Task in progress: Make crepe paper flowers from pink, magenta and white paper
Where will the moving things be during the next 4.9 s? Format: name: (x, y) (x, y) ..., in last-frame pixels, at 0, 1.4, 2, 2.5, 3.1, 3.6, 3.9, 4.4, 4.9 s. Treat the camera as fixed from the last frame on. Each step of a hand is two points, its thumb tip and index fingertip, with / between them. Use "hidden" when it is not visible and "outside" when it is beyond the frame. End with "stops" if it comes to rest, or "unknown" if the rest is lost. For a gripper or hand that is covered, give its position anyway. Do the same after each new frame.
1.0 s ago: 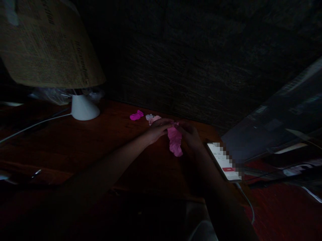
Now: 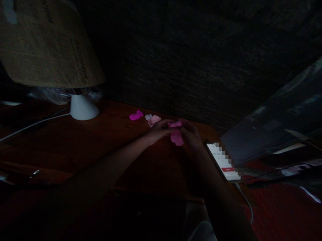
pink crepe paper strip: (176, 133) (174, 124) (176, 122) (173, 123) (175, 129) (176, 127) (176, 129) (175, 128) (178, 129)
left hand: (176, 129)/(176, 122) (173, 129)/(172, 122) (174, 125)/(170, 117) (171, 125)/(169, 120) (171, 129)/(173, 119) (172, 126)/(173, 117) (173, 125)/(172, 119) (168, 118)/(169, 121) (174, 126)/(175, 120)
right hand: (177, 127)/(178, 121) (172, 127)/(174, 121) (180, 123)/(180, 123) (179, 126)/(179, 120) (175, 130)/(173, 129) (178, 127)/(176, 128) stops

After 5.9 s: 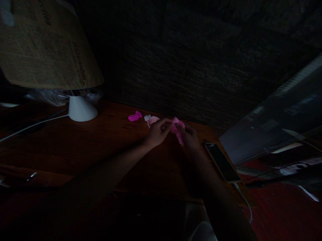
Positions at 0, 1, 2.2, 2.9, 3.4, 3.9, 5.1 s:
pink crepe paper strip: (178, 129) (177, 128) (173, 125) (179, 124) (177, 125) (177, 124) (184, 126)
left hand: (173, 124)/(174, 123) (173, 126)/(172, 120) (173, 129)/(171, 122) (173, 130)/(177, 123) (172, 127)/(170, 121) (169, 122)/(167, 117) (176, 126)/(174, 126)
right hand: (176, 124)/(174, 126) (174, 126)/(173, 122) (174, 130)/(175, 124) (183, 123)/(186, 120) (177, 126)/(176, 122) (177, 124)/(177, 122) (178, 123)/(177, 125)

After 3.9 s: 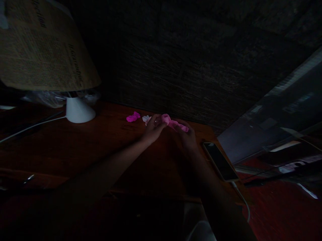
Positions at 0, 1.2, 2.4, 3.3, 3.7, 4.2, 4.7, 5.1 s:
pink crepe paper strip: (174, 124) (181, 125) (182, 128) (186, 126) (186, 126) (185, 127) (188, 125) (187, 133)
left hand: (166, 122)/(164, 117) (173, 126)/(171, 126) (173, 127)/(170, 122) (169, 124)/(168, 118) (169, 125)/(167, 121) (165, 126)/(164, 123) (168, 122)/(164, 122) (168, 121)/(164, 122)

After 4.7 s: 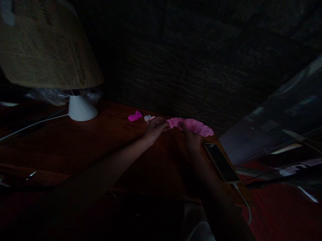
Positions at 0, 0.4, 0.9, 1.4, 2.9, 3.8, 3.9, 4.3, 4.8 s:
pink crepe paper strip: (191, 126) (189, 133) (183, 132) (188, 132) (186, 131) (182, 130) (181, 130) (183, 128) (180, 128)
left hand: (170, 122)/(166, 122) (170, 121)/(166, 122) (172, 122)/(171, 118) (174, 126)/(172, 121) (173, 126)/(173, 120) (171, 122)/(171, 120) stops

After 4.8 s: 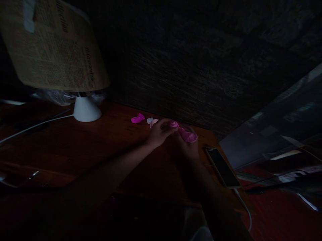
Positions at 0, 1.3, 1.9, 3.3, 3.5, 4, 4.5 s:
pink crepe paper strip: (183, 132) (181, 127) (175, 126) (178, 128) (180, 128) (183, 128) (179, 130)
left hand: (178, 129)/(174, 123) (178, 131)/(173, 126) (173, 130)/(170, 128) (171, 127)/(172, 121) (176, 129)/(173, 122) (174, 127)/(174, 123) (172, 128)/(173, 121)
right hand: (176, 133)/(177, 126) (181, 131)/(179, 126) (178, 132)/(175, 124) (179, 128)/(178, 127) (177, 130)/(176, 131) (182, 127)/(180, 131) (176, 130)/(175, 131)

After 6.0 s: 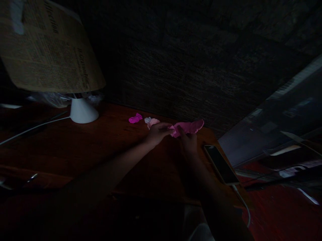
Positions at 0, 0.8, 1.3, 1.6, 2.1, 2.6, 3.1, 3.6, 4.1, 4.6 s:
pink crepe paper strip: (186, 128) (178, 128) (178, 129) (175, 127) (177, 127) (171, 124) (173, 124) (170, 125) (172, 123) (171, 127)
left hand: (174, 131)/(172, 126) (174, 128)/(172, 123) (175, 129)/(170, 124) (174, 129)/(168, 124) (175, 131)/(173, 124) (174, 128)/(169, 121) (174, 129)/(172, 121) (172, 128)/(167, 122) (173, 128)/(168, 120) (176, 134)/(169, 123)
right hand: (178, 127)/(178, 128) (175, 131)/(174, 122) (175, 130)/(173, 124) (176, 130)/(174, 124) (178, 130)/(176, 124) (171, 134)/(171, 122) (174, 132)/(174, 119) (169, 133)/(171, 120) (174, 131)/(175, 121) (170, 134)/(173, 124)

